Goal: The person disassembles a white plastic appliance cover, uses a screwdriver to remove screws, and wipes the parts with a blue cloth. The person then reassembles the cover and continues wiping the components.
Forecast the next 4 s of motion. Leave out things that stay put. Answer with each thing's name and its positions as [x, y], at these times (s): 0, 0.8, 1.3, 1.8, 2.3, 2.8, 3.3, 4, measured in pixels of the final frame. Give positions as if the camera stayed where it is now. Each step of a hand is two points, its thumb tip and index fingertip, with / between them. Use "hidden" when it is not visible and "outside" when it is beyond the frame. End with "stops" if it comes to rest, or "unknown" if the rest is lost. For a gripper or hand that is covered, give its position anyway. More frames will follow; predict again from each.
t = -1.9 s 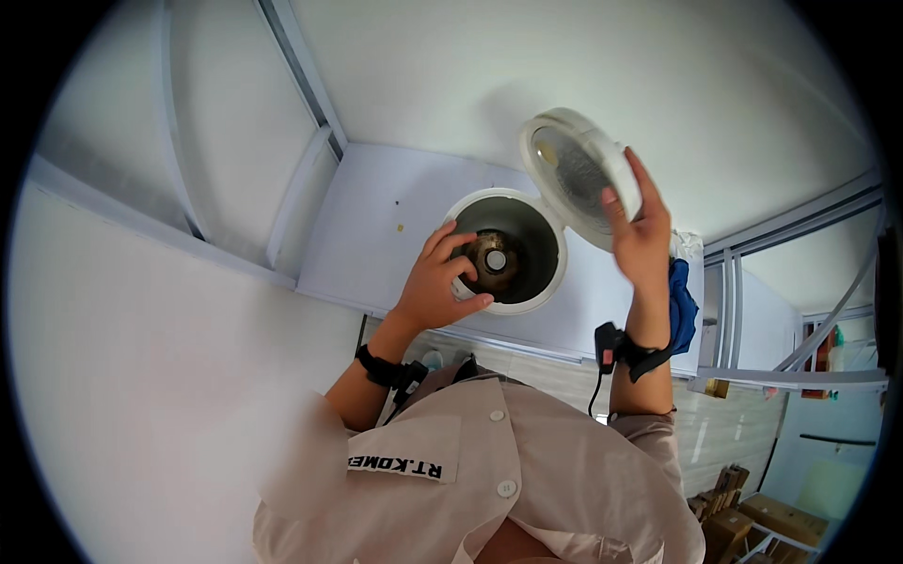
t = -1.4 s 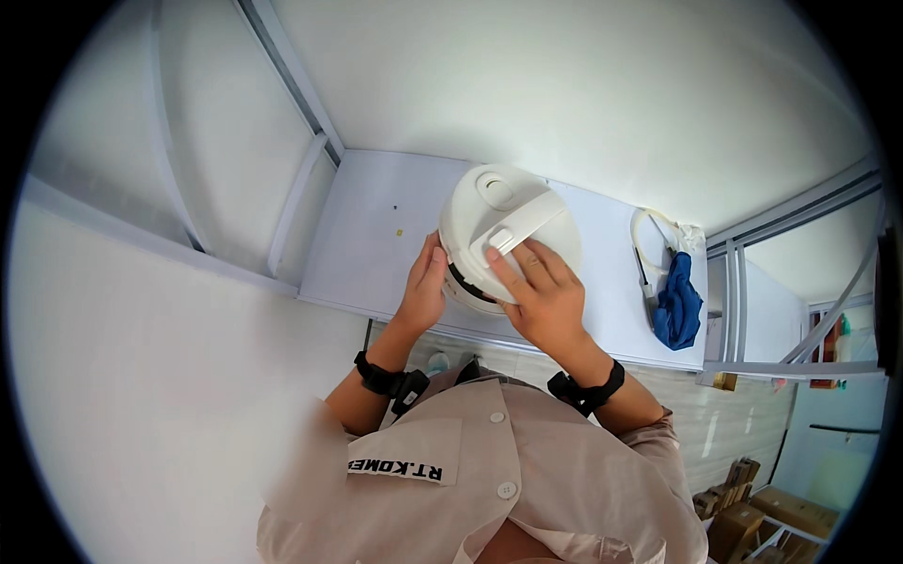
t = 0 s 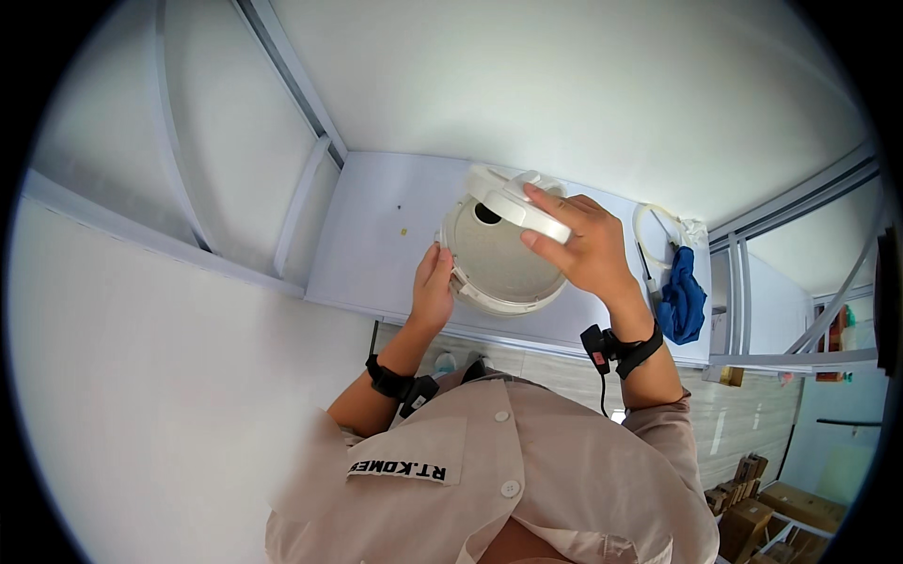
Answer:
white rice cooker body: [502, 258] [501, 254] [487, 252] [467, 238] [460, 234] [469, 234] stops
round white plastic cooker lid: [518, 203] [617, 227] [592, 278] [572, 281] [570, 280] [570, 277] [567, 273] [575, 277]
left hand: [441, 247]/[459, 241] [435, 247]/[448, 235] [439, 250]/[439, 230] [415, 230]/[413, 212] [406, 219]/[397, 204] [419, 231]/[414, 216] [530, 323]/[534, 320] [581, 315]/[587, 286]
right hand: [526, 237]/[527, 188] [669, 251]/[658, 233] [631, 304]/[624, 293] [609, 305]/[603, 299] [588, 309]/[594, 302] [586, 306]/[591, 300] [572, 306]/[578, 310] [600, 317]/[593, 321]

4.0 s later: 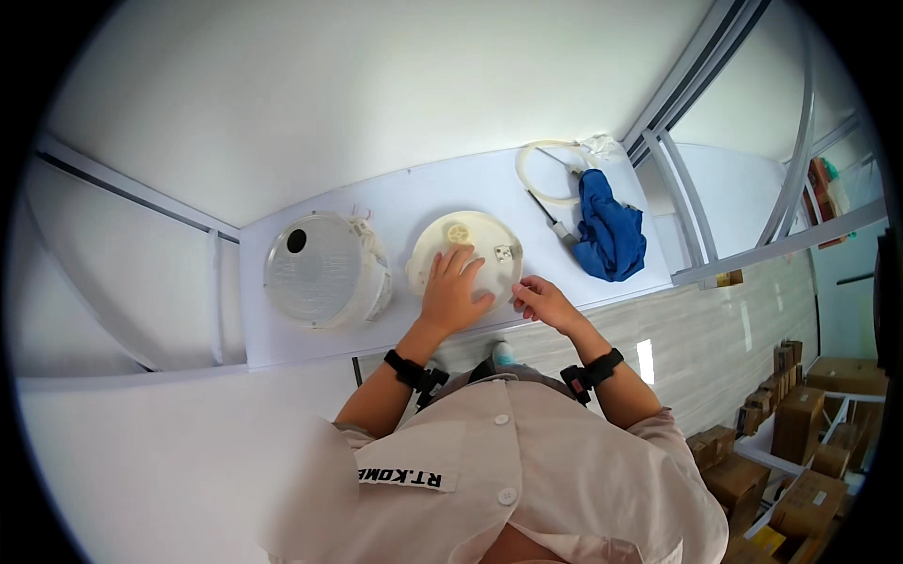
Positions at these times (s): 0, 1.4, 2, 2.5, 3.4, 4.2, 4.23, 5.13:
gray-handled screwdriver: [559, 228] [565, 223] [559, 247] [549, 247] [547, 246] [536, 245] [536, 244] [537, 235]
left hand: [486, 295]/[482, 263] [507, 281]/[496, 244] [506, 284]/[509, 248] [503, 291]/[514, 258] [502, 295]/[515, 260] [502, 295]/[513, 260] stops
right hand: [513, 288]/[514, 292] [570, 249]/[579, 229] [567, 261]/[579, 235] [556, 246]/[567, 228] [545, 246]/[562, 223] [535, 256]/[530, 222] [535, 253]/[531, 219] [535, 238]/[540, 192]

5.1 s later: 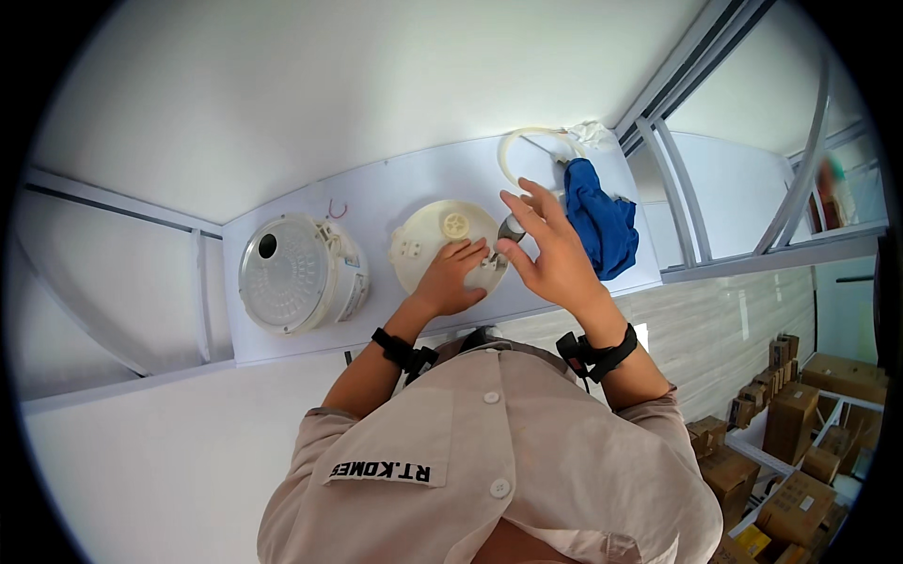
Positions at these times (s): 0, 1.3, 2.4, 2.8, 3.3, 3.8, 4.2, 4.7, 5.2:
gray-handled screwdriver: [505, 238] [502, 246] [508, 255] [511, 253] [512, 254] [507, 253] [507, 255] [512, 258] [509, 267]
left hand: [481, 292]/[487, 249] [480, 292]/[488, 260] [488, 275]/[485, 267] [487, 276]/[483, 269] [484, 278]/[482, 268] [485, 278]/[482, 272] [488, 276]/[481, 273] [481, 272]/[478, 265] [476, 285]/[479, 273]
right hand: [505, 239]/[508, 192] [492, 258]/[490, 223] [511, 257]/[506, 215] [519, 252]/[516, 209] [514, 259]/[512, 215] [509, 265]/[510, 210] [505, 263]/[507, 202] [515, 265]/[516, 212] [513, 272]/[511, 241]

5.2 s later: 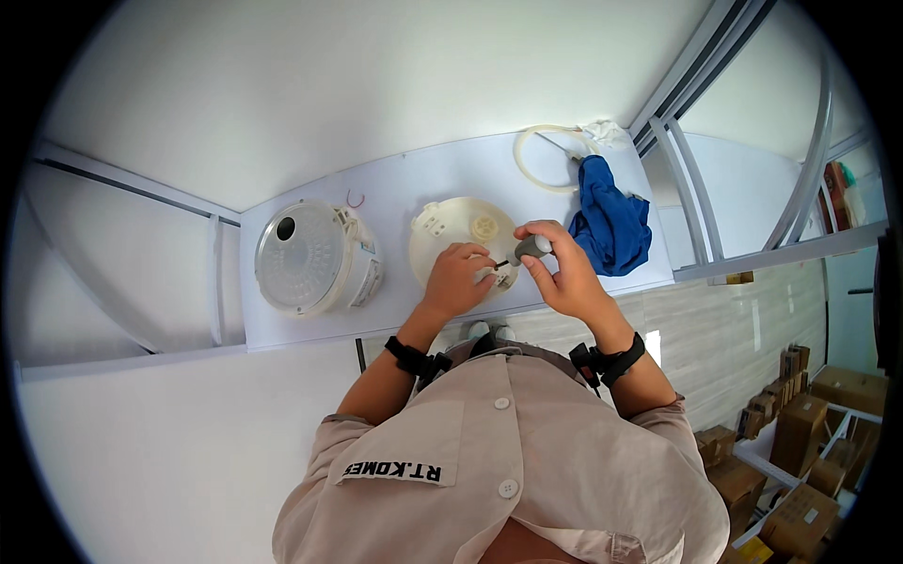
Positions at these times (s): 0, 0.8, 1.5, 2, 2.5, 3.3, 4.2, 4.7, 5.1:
gray-handled screwdriver: [522, 254] [521, 254] [519, 252] [501, 249] [514, 241] [509, 247] [502, 244] stops
right hand: [526, 260]/[525, 229] [524, 260]/[523, 231] [513, 264]/[518, 231] [510, 258]/[492, 224] [507, 232]/[520, 212] [505, 251]/[507, 213] [502, 246]/[491, 209] [493, 233]/[488, 197] [496, 241]/[492, 207]

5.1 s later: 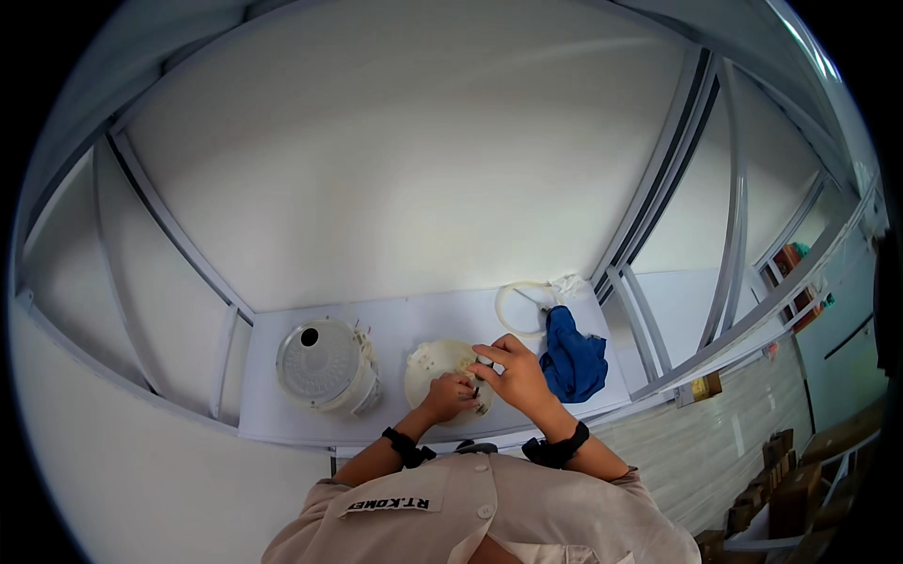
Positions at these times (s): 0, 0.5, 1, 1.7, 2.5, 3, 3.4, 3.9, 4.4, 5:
gray-handled screwdriver: [483, 371] [486, 370] [479, 387] [487, 382] [482, 385] [484, 384] [486, 380] [496, 376] [503, 386] [496, 402]
right hand: [479, 370]/[478, 344] [486, 371]/[486, 343] [480, 387]/[472, 360] [490, 386]/[486, 355] [481, 388]/[476, 357] [489, 387]/[478, 354] [486, 389]/[480, 348] [498, 379]/[505, 338] [508, 388]/[515, 350] [501, 407]/[502, 373]

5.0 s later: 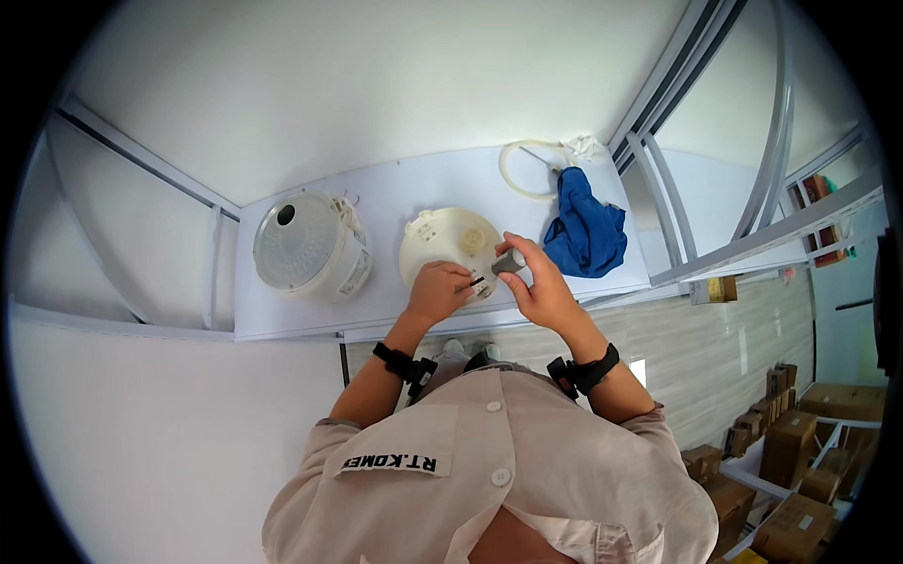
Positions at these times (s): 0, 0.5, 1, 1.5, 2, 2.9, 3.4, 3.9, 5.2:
gray-handled screwdriver: [498, 269] [497, 269] [495, 271] [492, 273] [486, 275] [487, 255] stops
right hand: [504, 276]/[504, 235] [498, 278]/[504, 239] [497, 278]/[505, 241] [496, 278]/[499, 245] [492, 284]/[483, 254] [479, 269]/[483, 238] [484, 261]/[479, 220] [495, 254]/[488, 217] [499, 259]/[486, 221]

